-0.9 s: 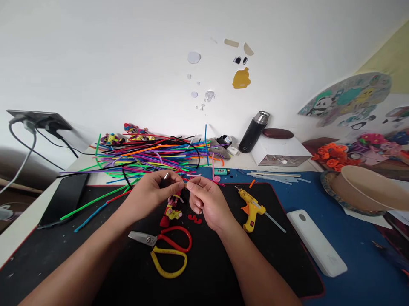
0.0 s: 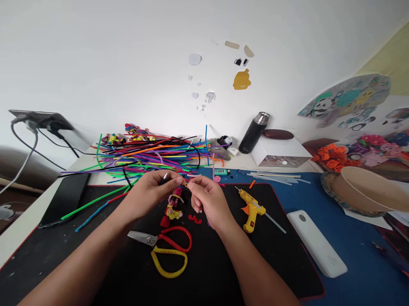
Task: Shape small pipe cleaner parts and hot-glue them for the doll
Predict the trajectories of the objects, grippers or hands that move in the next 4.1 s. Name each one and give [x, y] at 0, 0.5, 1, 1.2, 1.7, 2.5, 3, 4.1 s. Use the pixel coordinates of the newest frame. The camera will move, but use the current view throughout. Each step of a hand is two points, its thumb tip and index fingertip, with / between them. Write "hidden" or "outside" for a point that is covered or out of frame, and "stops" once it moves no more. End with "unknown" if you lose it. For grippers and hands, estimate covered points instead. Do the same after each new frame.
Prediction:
thin metal rod with blue grip: [166, 176] [167, 177] [156, 171] [151, 171] [151, 175] [154, 177] [156, 180] [157, 165]
short yellow pipe cleaner piece: hidden hidden hidden [193, 215] [193, 215] [193, 215] [193, 215] [196, 204]
tiny yellow pipe cleaner ring: [185, 183] [186, 185] [196, 185] hidden hidden hidden hidden [199, 214]
left hand: [188, 181]/[181, 189] [191, 187]/[183, 189] [181, 175]/[165, 188] [176, 174]/[160, 187] [175, 177]/[169, 186] [173, 180]/[174, 185] [176, 183]/[175, 188] [169, 166]/[174, 169]
right hand: [187, 182]/[191, 189] [186, 183]/[190, 189] [198, 183]/[202, 189] [211, 192]/[215, 197] [214, 216]/[215, 221] [204, 212]/[203, 214] [207, 212]/[205, 212] [211, 206]/[213, 203]

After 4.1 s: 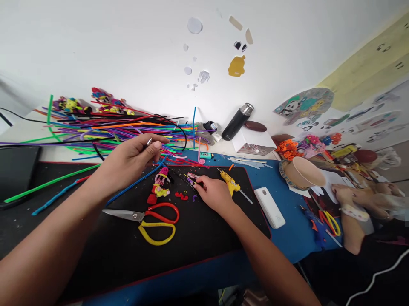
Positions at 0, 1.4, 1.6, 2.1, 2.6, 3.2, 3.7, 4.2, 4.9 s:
thin metal rod with blue grip: [149, 142] [170, 174] [171, 173] [172, 173] [175, 177] stops
short yellow pipe cleaner piece: [192, 180] [190, 159] [191, 161] [192, 162] [203, 157] [204, 155] [205, 158] stops
left hand: [164, 144]/[165, 148] [182, 155]/[179, 157] [181, 151]/[179, 160] [178, 150]/[178, 157] [186, 161]/[185, 165] [187, 160]/[182, 161] [189, 158]/[180, 166] [188, 158]/[176, 168] [188, 159]/[175, 165]
right hand: [196, 186]/[197, 183] [173, 170]/[177, 174] [173, 172]/[177, 176] [173, 170]/[176, 172] [182, 161]/[180, 167] [183, 161]/[183, 167] [183, 163]/[183, 167] stops

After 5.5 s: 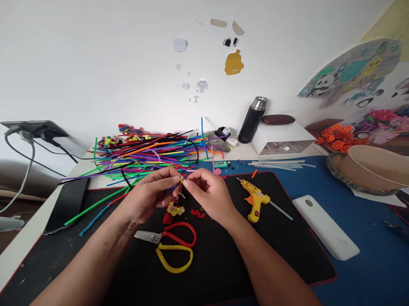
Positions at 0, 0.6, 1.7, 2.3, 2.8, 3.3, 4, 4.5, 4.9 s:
thin metal rod with blue grip: [177, 188] [172, 193] [174, 191] [181, 194] stops
left hand: [182, 177]/[178, 183] [183, 181]/[183, 178] [184, 181]/[183, 175] [188, 177]/[185, 176] stops
right hand: [182, 182]/[187, 185] [180, 186]/[182, 184] [184, 181]/[184, 179] [188, 177]/[186, 174] stops

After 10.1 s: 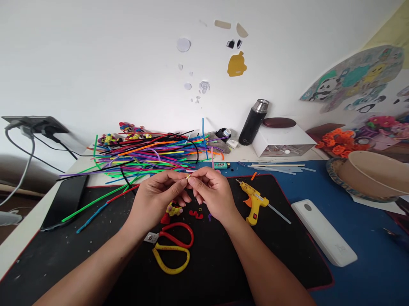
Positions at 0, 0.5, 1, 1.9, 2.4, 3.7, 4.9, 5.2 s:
thin metal rod with blue grip: hidden hidden [178, 191] [171, 178] [168, 172] [168, 173] [137, 160] [134, 160]
left hand: [191, 181]/[188, 182] [189, 178]/[188, 176] [188, 176]/[186, 176] [189, 177]/[186, 176] [186, 173]/[184, 175] [185, 174]/[179, 181] [158, 158]/[153, 165] [154, 157]/[152, 166]
right hand: [187, 176]/[192, 182] [187, 176]/[191, 182] [187, 177]/[189, 183] [184, 177]/[188, 181] [192, 171]/[193, 180] [184, 178]/[187, 187] [175, 254]/[174, 238] [175, 252]/[174, 239]

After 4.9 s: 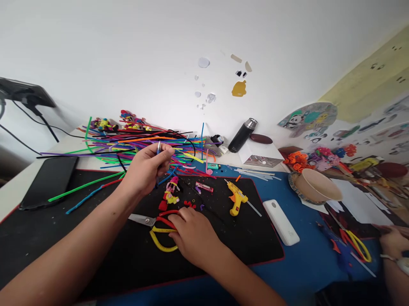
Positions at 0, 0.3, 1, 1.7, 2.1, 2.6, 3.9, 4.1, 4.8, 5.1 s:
scissors with red and yellow handles: [158, 225] [158, 225] [161, 232] [194, 217] [208, 210] [204, 206] [224, 196] [227, 198] [227, 200] [225, 194]
thin metal rod with blue grip: [158, 149] [158, 148] [154, 147] [152, 144] [155, 146] [160, 149] [168, 154] [170, 154] [172, 159] [178, 171]
left hand: [177, 150]/[169, 155] [177, 148]/[169, 155] [174, 145]/[167, 154] [171, 142]/[164, 150] [174, 145]/[167, 154] [180, 149]/[171, 158] [186, 156]/[177, 164] [187, 156]/[176, 164] [188, 162]/[179, 170] [194, 178]/[184, 184]
right hand: [169, 237]/[169, 223] [169, 235]/[168, 224] [170, 255]/[161, 237] [185, 234]/[196, 230] [216, 223]/[207, 223] [204, 216]/[203, 218] [214, 192]/[213, 200] [215, 197]/[215, 206] [217, 198]/[217, 206] [215, 193]/[214, 201]

